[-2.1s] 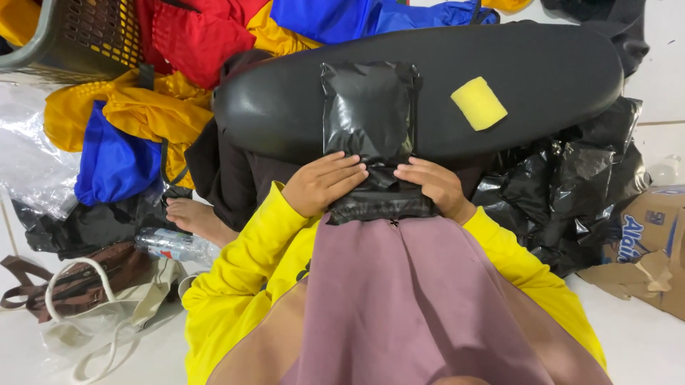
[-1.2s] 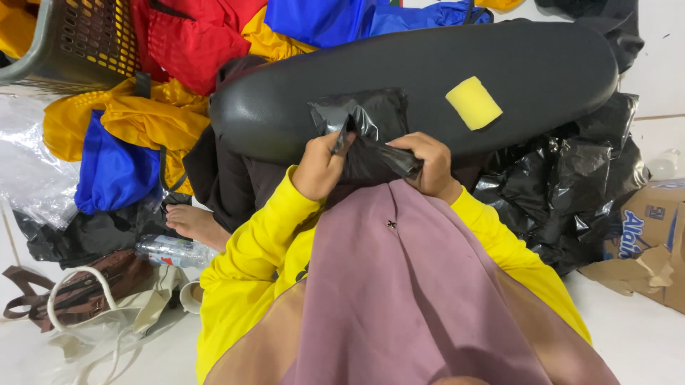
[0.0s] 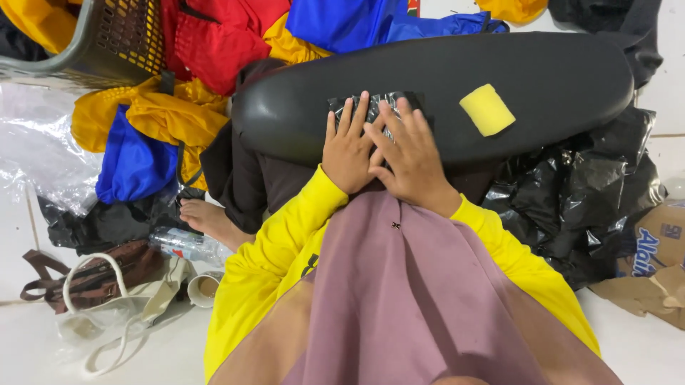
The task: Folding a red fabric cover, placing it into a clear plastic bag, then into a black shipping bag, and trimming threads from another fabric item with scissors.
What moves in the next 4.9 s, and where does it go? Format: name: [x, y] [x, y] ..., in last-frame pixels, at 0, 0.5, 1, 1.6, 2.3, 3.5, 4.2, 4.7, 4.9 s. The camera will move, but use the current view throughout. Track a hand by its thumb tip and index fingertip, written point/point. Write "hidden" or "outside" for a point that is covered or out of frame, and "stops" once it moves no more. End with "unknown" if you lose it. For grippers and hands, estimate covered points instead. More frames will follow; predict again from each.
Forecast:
black plastic shipping bag: [377, 123] [374, 126] [371, 126] [381, 120] [634, 181] hidden hidden hidden hidden
red fabric cover with black trim: [216, 48] [216, 48] [216, 48] [216, 48] [216, 48] [216, 48] [216, 48] outside outside
blue fabric cover: [340, 21] [340, 21] [340, 21] [340, 21] [340, 21] [323, 17] [367, 20] [421, 4] outside
yellow fabric cover: [289, 43] [289, 43] [289, 43] [289, 43] [289, 43] [289, 43] [289, 43] outside outside
left hand: [388, 145]/[389, 109] [388, 144]/[382, 106] [381, 139]/[368, 99] [382, 148]/[374, 105] [423, 108]/[442, 60] outside outside outside outside
right hand: [371, 170]/[368, 120] [367, 167]/[370, 111] [365, 174]/[365, 111] [384, 141]/[409, 97] [643, 184]/outside outside [339, 10]/outside outside outside

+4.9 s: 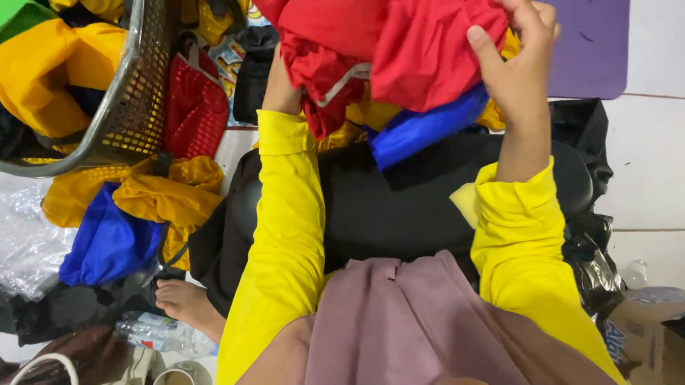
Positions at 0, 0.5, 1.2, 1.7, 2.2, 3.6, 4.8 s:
red fabric cover with black trim: [326, 75] [361, 84] [401, 55] [397, 70] [408, 91] [435, 98] [400, 125]
blue fabric cover: [428, 128] [447, 90] stops
red fabric cover with gray trim: [428, 48] [452, 49] [466, 12] stops
yellow fabric cover: [359, 120] [291, 127] stops
left hand: [310, 41]/[308, 53] [346, 39]/[345, 46] [405, 72]/[393, 72] [401, 88]/[387, 68] [419, 74]/[407, 28] [353, 44]/[367, 66] [408, 66]/[402, 75]
right hand: [471, 31]/outside [390, 109]/[395, 64] [503, 74]/[485, 39] [424, 82]/[431, 79] [447, 80]/[448, 107] [517, 58]/[501, 90] [420, 139]/[415, 107]

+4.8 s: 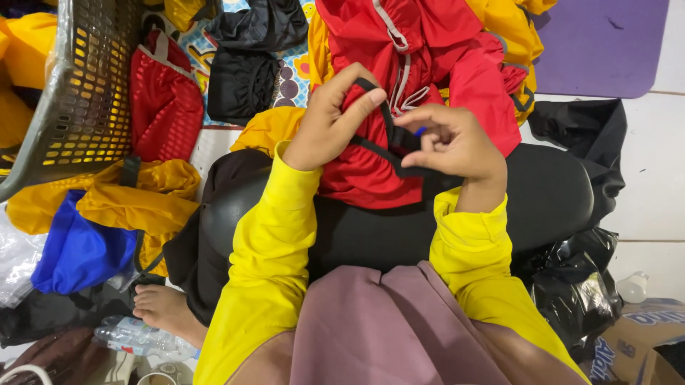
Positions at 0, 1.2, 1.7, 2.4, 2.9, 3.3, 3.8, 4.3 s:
red fabric cover with black trim: [375, 160] [386, 162] [384, 152] hidden hidden hidden [463, 361] [457, 323]
black-handled scissors: hidden hidden hidden hidden [428, 332] [424, 306] [451, 343] [612, 250]
left hand: [384, 92]/[377, 101] [378, 100]/[404, 113] [385, 97]/[375, 95] unknown
right hand: [403, 164]/[399, 126] [418, 149]/[425, 144] [397, 99]/[401, 100] unknown

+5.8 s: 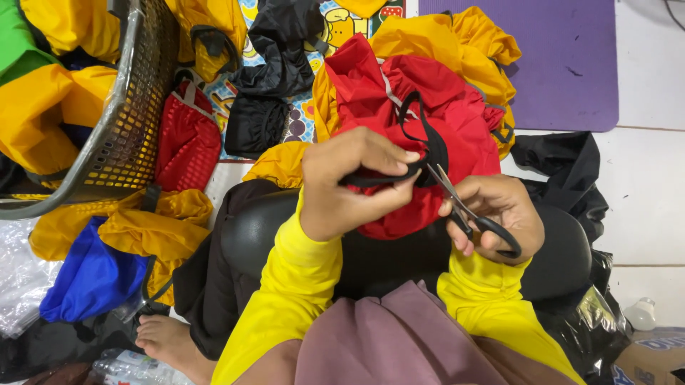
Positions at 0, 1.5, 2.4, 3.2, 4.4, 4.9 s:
red fabric cover with black trim: [428, 166] [432, 153] [435, 161] [419, 226] [414, 170] [414, 198]
black-handled scissors: [462, 205] [443, 200] [448, 199] [515, 209] [428, 204] [507, 200]
left hand: [419, 172]/[399, 173] [423, 172]/[404, 177] [423, 171]/[400, 175] [426, 202]/[411, 186] [431, 160]/[418, 139] [422, 164]/[407, 148]
right hand: [486, 244]/[444, 212] [422, 210]/[442, 183] [430, 212]/[451, 185] [460, 212]/[508, 181] [411, 180]/[438, 184] [460, 223]/[509, 189]

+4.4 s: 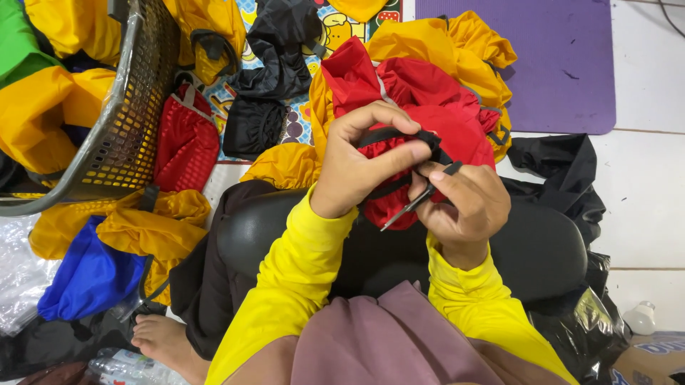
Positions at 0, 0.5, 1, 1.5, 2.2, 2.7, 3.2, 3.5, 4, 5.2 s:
red fabric cover with black trim: [412, 160] [411, 187] [402, 197] [400, 180] [416, 165] [400, 167] [409, 200] [414, 191] [415, 192] [406, 165]
black-handled scissors: [426, 195] [504, 191] [455, 196] [451, 195] [454, 191] [453, 190] [493, 204] [506, 184] [492, 156] [445, 182]
left hand: [428, 150]/[416, 129] [419, 154]/[404, 137] [422, 161]/[405, 128] [429, 167]/[407, 122] [433, 161]/[391, 84] [430, 168]/[401, 86] [429, 153]/[433, 128] [424, 146]/[428, 139] [424, 150]/[420, 144] [417, 140]/[401, 142]
right hand: [410, 172]/[435, 175] [458, 214]/[507, 180] [437, 229]/[456, 194] [428, 221]/[454, 189] [427, 207]/[459, 184] [434, 202]/[466, 190] [430, 230]/[491, 172] [475, 182]/[487, 168] [465, 156]/[493, 145] [408, 197]/[452, 173]

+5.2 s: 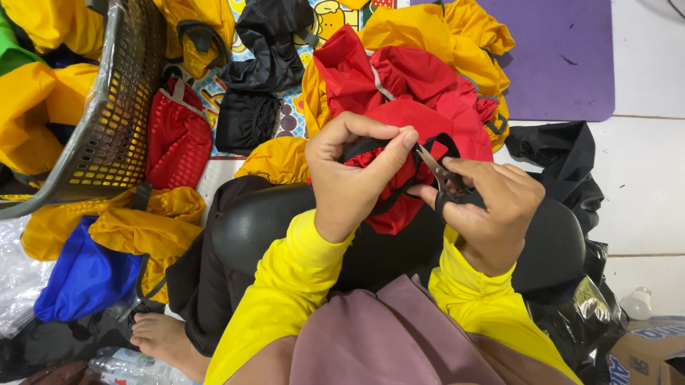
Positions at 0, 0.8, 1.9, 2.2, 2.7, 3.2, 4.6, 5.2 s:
red fabric cover with black trim: [401, 160] [407, 176] [406, 154] [409, 159] [407, 165] [415, 165] [420, 206] [420, 212]
black-handled scissors: [442, 176] [461, 183] [443, 173] [450, 178] [478, 167] [495, 168] [529, 173] [538, 165]
left hand: [412, 135]/[395, 137] [406, 124]/[391, 129] [401, 124]/[384, 130] [400, 124]/[382, 130] [387, 113]/[381, 114] [392, 110]/[383, 111] [432, 176]/[450, 171] [449, 192]/[446, 180]
right hand: [405, 192]/[449, 167] [410, 215]/[461, 171] [406, 184]/[451, 162] [403, 195]/[455, 158] [431, 181]/[472, 148] [434, 196]/[489, 134] [460, 195]/[534, 123] [479, 168]/[527, 139]

